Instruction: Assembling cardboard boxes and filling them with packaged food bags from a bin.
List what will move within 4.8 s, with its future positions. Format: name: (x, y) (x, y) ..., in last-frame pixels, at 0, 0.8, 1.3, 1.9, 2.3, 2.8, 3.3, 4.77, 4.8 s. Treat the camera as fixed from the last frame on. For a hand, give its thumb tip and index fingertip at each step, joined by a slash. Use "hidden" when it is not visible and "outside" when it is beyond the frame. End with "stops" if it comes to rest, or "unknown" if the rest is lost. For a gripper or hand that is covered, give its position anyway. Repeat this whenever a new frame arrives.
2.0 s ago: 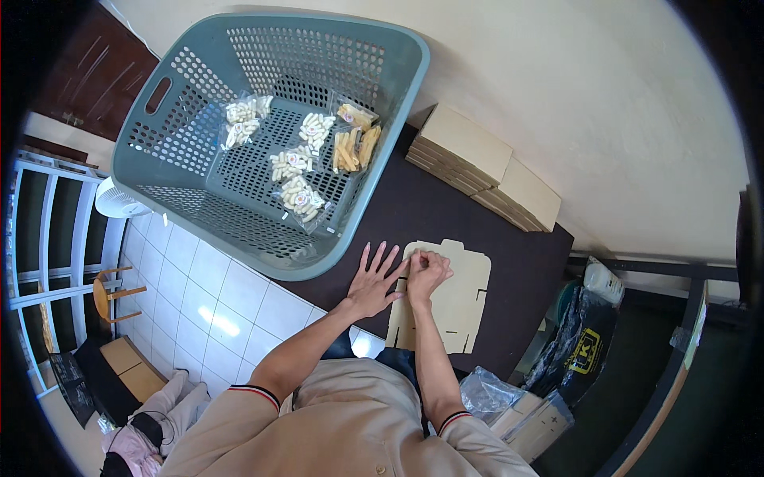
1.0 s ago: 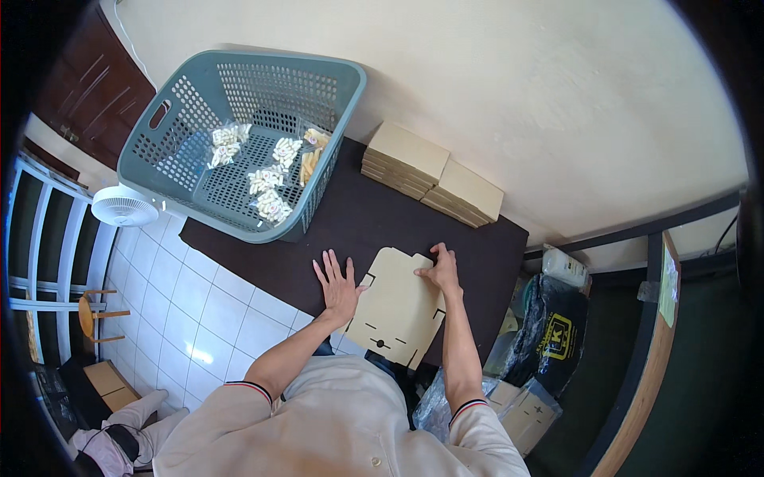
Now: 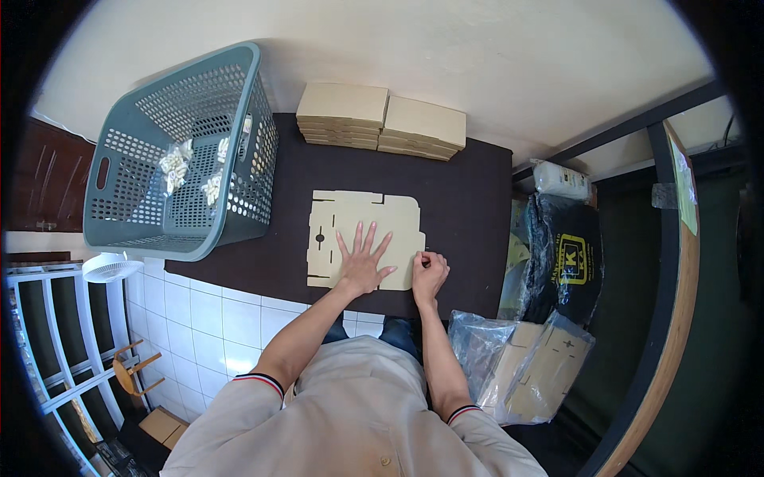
flat die-cut cardboard box blank: (364, 240) (364, 239) (370, 237) (374, 253) (378, 255) (373, 255) (373, 251) (405, 232) (407, 234)
right hand: (419, 254)/(422, 256) (423, 231)/(426, 231) (426, 260)/(432, 257) (410, 260)/(418, 247) (410, 265)/(423, 251) (403, 268)/(407, 250) (410, 268)/(406, 252) (407, 288)/(403, 262) (409, 290)/(404, 266)

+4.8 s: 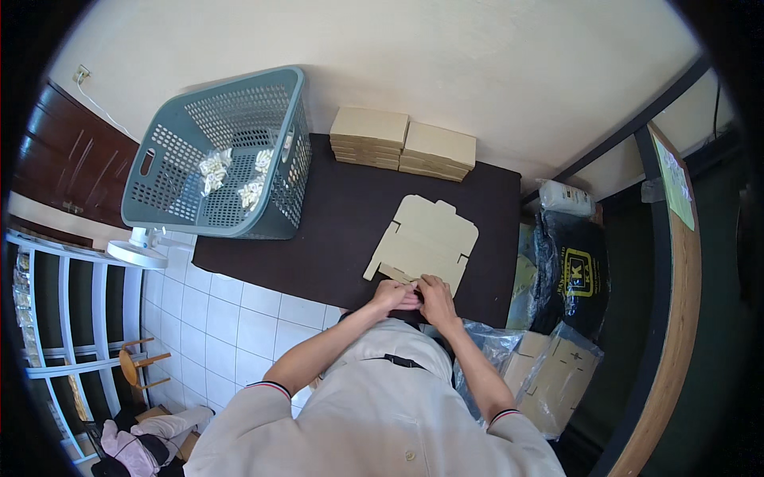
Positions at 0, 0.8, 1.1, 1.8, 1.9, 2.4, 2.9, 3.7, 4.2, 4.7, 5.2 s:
left hand: (410, 280)/(405, 291) (399, 273)/(394, 255) (401, 270)/(397, 246) (387, 288)/(394, 281) (385, 290)/(393, 282) (395, 278)/(389, 276) (395, 275)/(379, 260) (385, 282)/(392, 277) (388, 278)/(395, 273) (392, 273)/(391, 271) (391, 267)/(387, 265)
right hand: (422, 299)/(419, 276) (431, 283)/(450, 274) (431, 285)/(453, 270) (432, 299)/(432, 292) (431, 303)/(431, 294) (432, 288)/(439, 286) (436, 283)/(447, 285) (430, 302)/(432, 299) (399, 281)/(404, 279) (403, 279)/(414, 279) (404, 278)/(425, 279)

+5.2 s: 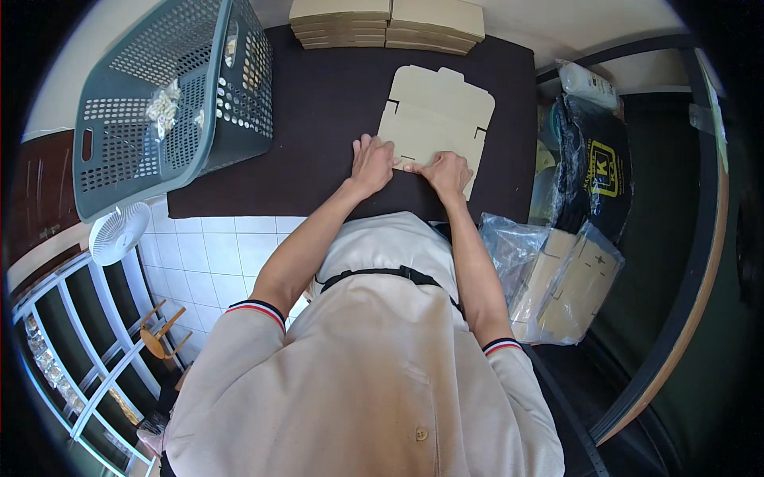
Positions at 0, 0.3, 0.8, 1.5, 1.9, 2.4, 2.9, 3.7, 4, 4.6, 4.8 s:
left hand: (391, 160)/(386, 159) (399, 173)/(407, 156) (409, 192)/(429, 170) (395, 175)/(400, 167) (427, 195)/(434, 185) (433, 194)/(438, 186) (437, 178)/(433, 176) (404, 177)/(396, 162) (404, 169)/(392, 159) (402, 165)/(390, 159) (402, 164)/(385, 157)
right hand: (409, 170)/(433, 170) (411, 171)/(437, 172) (449, 173)/(456, 175) (450, 190)/(452, 184) (446, 198)/(446, 189) (446, 196)/(447, 186) (447, 182)/(451, 179) (447, 179)/(458, 183) stops

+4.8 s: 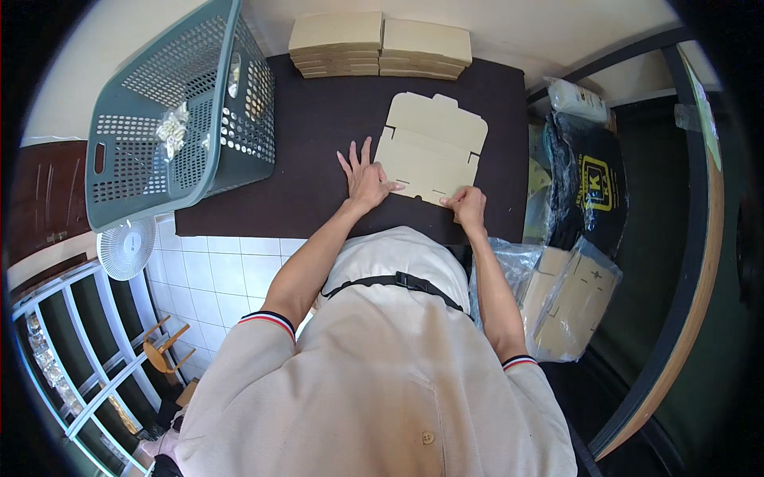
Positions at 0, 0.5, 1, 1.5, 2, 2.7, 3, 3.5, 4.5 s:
left hand: (398, 187)/(382, 181) (392, 197)/(389, 187) (390, 194)/(394, 186) (388, 195)/(388, 185) (391, 195)/(382, 187) (392, 186)/(399, 173) (392, 209)/(399, 193) (405, 220)/(425, 197) (416, 232)/(427, 197)
right hand: (444, 199)/(457, 203) (444, 203)/(457, 199) (403, 196)/(407, 188) (406, 195)/(415, 188) (406, 198)/(424, 183) (445, 212)/(449, 201) (443, 217)/(445, 204) (441, 207)/(448, 197) (442, 207)/(457, 198)

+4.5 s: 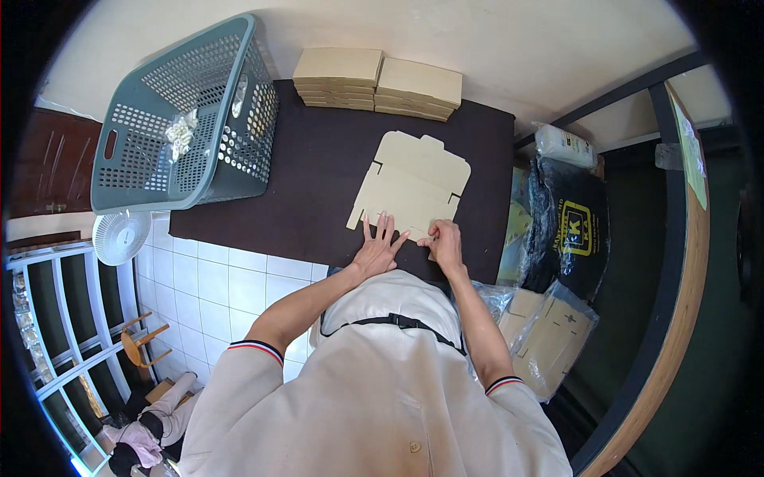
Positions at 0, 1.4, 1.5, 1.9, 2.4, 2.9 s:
left hand: (392, 265)/(406, 232) (390, 265)/(409, 238) (390, 264)/(410, 238) (385, 261)/(409, 235) (374, 189)/(355, 188) (379, 201)/(369, 197)
right hand: (419, 243)/(434, 235) (418, 245)/(439, 238) (418, 242)/(438, 238) (419, 243)/(437, 233) (440, 221)/(455, 224) (437, 221)/(447, 222)

